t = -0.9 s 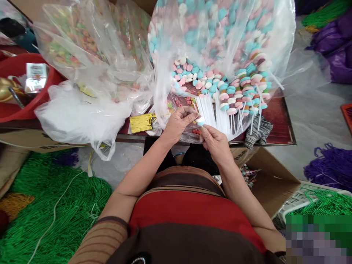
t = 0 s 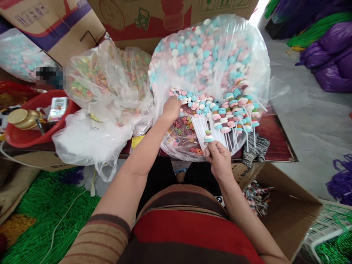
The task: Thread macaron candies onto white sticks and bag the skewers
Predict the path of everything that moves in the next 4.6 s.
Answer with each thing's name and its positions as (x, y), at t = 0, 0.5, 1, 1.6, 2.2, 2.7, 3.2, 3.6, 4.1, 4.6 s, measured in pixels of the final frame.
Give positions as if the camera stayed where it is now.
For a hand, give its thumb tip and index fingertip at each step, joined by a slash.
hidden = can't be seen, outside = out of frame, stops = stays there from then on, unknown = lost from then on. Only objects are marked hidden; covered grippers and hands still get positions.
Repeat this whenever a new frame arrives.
white stick with pastel macaron candies: (208, 137) (208, 137) (203, 126) (200, 129) (193, 152) (196, 152) (193, 149) (192, 150) (211, 142) (210, 139)
pink macaron candy: hidden hidden (192, 136) (190, 138) (180, 133) (184, 137) (188, 140) (189, 142) (209, 133) (209, 130)
left hand: (178, 107)/(182, 106) (180, 102)/(182, 101) (197, 137)/(194, 135) (193, 138)/(190, 136) (183, 132)/(181, 130) (187, 140)/(185, 133) (187, 143)/(191, 137) (187, 139)/(193, 135) (182, 135)/(184, 130) (177, 146)/(177, 138)
right hand: (209, 140)/(205, 146) (209, 141)/(206, 148) (194, 133)/(194, 135) (190, 135)/(195, 139) (194, 159)/(196, 171) (198, 159)/(201, 169) (191, 154)/(189, 161) (190, 154)/(191, 158) (209, 147)/(208, 151) (209, 143)/(207, 146)

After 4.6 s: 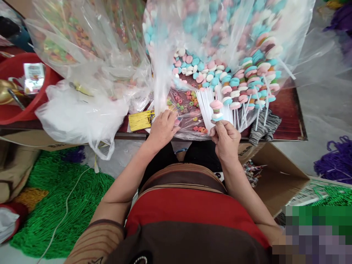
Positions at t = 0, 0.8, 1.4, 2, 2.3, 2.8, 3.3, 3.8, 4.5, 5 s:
white stick with pastel macaron candies: (217, 115) (214, 117) (214, 117) (213, 117) (213, 117) (213, 117) (209, 118) (197, 128) (197, 128) (196, 124)
pink macaron candy: (216, 105) (212, 106) (212, 107) (211, 107) (211, 107) (212, 107) (206, 108) (192, 119) (192, 119) (193, 116)
left hand: (178, 125)/(178, 116) (184, 120)/(183, 123) (175, 107)/(179, 108) (176, 100)/(179, 102) (173, 101)/(177, 102) (177, 109)/(177, 111) (183, 110)/(183, 109) (186, 106)/(179, 106) (187, 106)/(182, 106) (192, 108)/(186, 110)
right hand: (216, 120)/(212, 124) (215, 122)/(210, 125) (215, 122)/(210, 127) (214, 122)/(209, 127) (214, 122)/(209, 127) (214, 122)/(209, 125) (211, 124)/(206, 127) (200, 135)/(195, 138) (201, 136)/(196, 135) (199, 130)/(194, 132)

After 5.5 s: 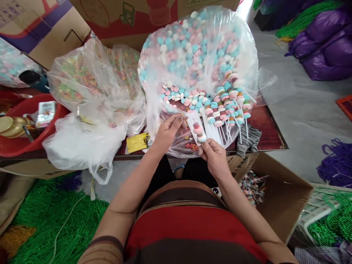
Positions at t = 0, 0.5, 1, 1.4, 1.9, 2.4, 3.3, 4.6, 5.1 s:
white stick with pastel macaron candies: (201, 136) (211, 131) (216, 119) (201, 125) (193, 128) (191, 150) (187, 146) (210, 118) (229, 107)
pink macaron candy: (198, 130) (208, 125) (217, 113) (201, 117) (193, 119) (189, 142) (186, 139) hidden hidden
red gummy ring: (196, 125) (207, 121) (218, 106) (200, 110) (191, 113) (186, 138) (185, 135) hidden hidden
blue and pink macaron candy pair: hidden hidden (187, 116) (188, 132) (184, 134) (179, 130) (184, 130) hidden hidden
left hand: (183, 117)/(187, 118) (184, 103)/(184, 102) (190, 116)/(186, 118) (191, 132)/(188, 131) (190, 135)/(187, 135) (181, 132)/(183, 127) (181, 135)/(186, 128) (171, 125)/(170, 117) (166, 130)/(166, 125)
right hand: (201, 140)/(199, 147) (210, 136)/(207, 144) (203, 127)/(203, 127) (192, 134)/(195, 136) (192, 135)/(193, 140) (196, 158)/(191, 161) (189, 155)/(189, 163) (213, 128)/(208, 128) (236, 109)/(236, 101)

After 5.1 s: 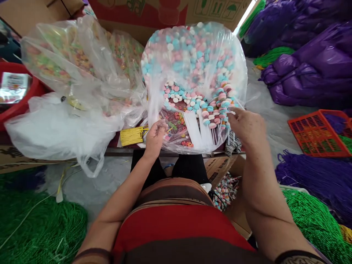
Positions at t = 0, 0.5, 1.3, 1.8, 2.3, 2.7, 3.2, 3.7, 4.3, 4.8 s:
white stick with pastel macaron candies: (224, 111) (185, 116) stops
white skewer stick: hidden hidden (197, 122) (181, 122) (175, 119) (181, 120) (221, 128) (215, 132) (203, 114) (199, 123)
white macaron candy pair: hidden hidden hidden hidden hidden hidden hidden hidden (189, 114) (185, 124)
left hand: (164, 126)/(165, 121) (166, 128)/(167, 125) (180, 120)/(179, 122) (168, 121)/(170, 121) (166, 130)/(167, 130) (168, 125)/(170, 126) (181, 98)/(178, 96) (173, 101)/(176, 97) (190, 113)/(182, 111) (183, 120)/(176, 120)
right hand: (229, 114)/(229, 107) (187, 126)/(189, 125) (195, 126)/(194, 125) (183, 127)/(179, 132) (178, 126)/(177, 126) (180, 126)/(176, 125) (212, 131)/(207, 128) (209, 135)/(203, 132) (190, 112)/(191, 120) (188, 124)/(188, 124)

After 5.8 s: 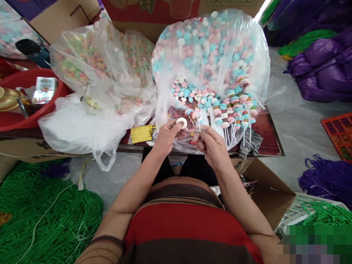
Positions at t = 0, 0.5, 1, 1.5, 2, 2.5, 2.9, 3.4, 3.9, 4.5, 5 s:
white skewer stick: (199, 126) (192, 134) (192, 136) (194, 139) (203, 136) (215, 134) (208, 136) (193, 141) (207, 137) (199, 139) (191, 143)
white macaron candy pair: (181, 122) (182, 120) (184, 124) (193, 137) (203, 135) (215, 132) (208, 135) (194, 142) (207, 137) (199, 139) (191, 144)
green gummy ring: hidden hidden hidden hidden hidden hidden hidden (182, 124) (207, 132) (198, 135) (189, 141)
green gummy ring: hidden hidden hidden hidden hidden hidden hidden hidden hidden (172, 129) (180, 124)
left hand: (186, 121)/(184, 123) (186, 120)/(184, 118) (186, 126)/(184, 120) (189, 139)/(191, 133) (185, 134)/(190, 126) (177, 129)/(179, 127) (177, 130)/(179, 131) (181, 126)/(178, 126) (172, 124)/(175, 124) (172, 130)/(171, 130) (183, 124)/(176, 125)
right hand: (199, 128)/(194, 129) (193, 138)/(189, 139) (195, 142)/(190, 144) (192, 140)/(190, 148) (203, 138)/(200, 146) (214, 136)/(208, 141) (205, 140)/(200, 146) (194, 147)/(193, 155) (205, 140)/(202, 148) (199, 143)/(198, 151) (192, 148)/(192, 157)

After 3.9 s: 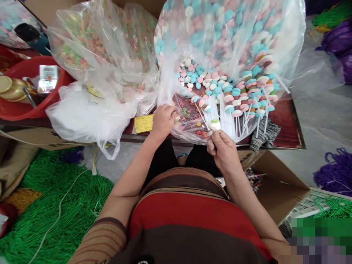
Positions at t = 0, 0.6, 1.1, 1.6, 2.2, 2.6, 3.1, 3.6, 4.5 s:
white skewer stick: (215, 127) (206, 128) (196, 133) (215, 124) (210, 124) (209, 124) (209, 124) (214, 122) (208, 127)
white macaron candy pair: (215, 126) (206, 128) (197, 133) (215, 125) (210, 125) (209, 124) (209, 125) (214, 123) (209, 128)
green gummy ring: (215, 121) (205, 124) (195, 130) (215, 120) (210, 121) (209, 121) (209, 121) (213, 119) (206, 123)
green gummy ring: hidden (177, 119) (185, 112) (214, 118) (210, 119) (209, 119) (209, 119) (212, 116) (205, 122)
white macaron candy: hidden hidden hidden hidden hidden hidden (196, 85) (199, 83) (198, 99)
left hand: (176, 113)/(180, 113) (176, 119)/(176, 119) (188, 113)/(180, 113) (198, 95)/(202, 95) (191, 78)/(190, 83) (195, 87)/(197, 88) (198, 88)/(192, 86) (202, 84)/(201, 82) (202, 106)/(199, 101)
right hand: (212, 130)/(209, 138) (206, 133)/(204, 142) (197, 138)/(197, 148) (213, 128)/(207, 136) (211, 127)/(203, 136) (210, 127)/(202, 135) (209, 128)/(202, 135) (214, 127)/(209, 139) (210, 133)/(205, 142)

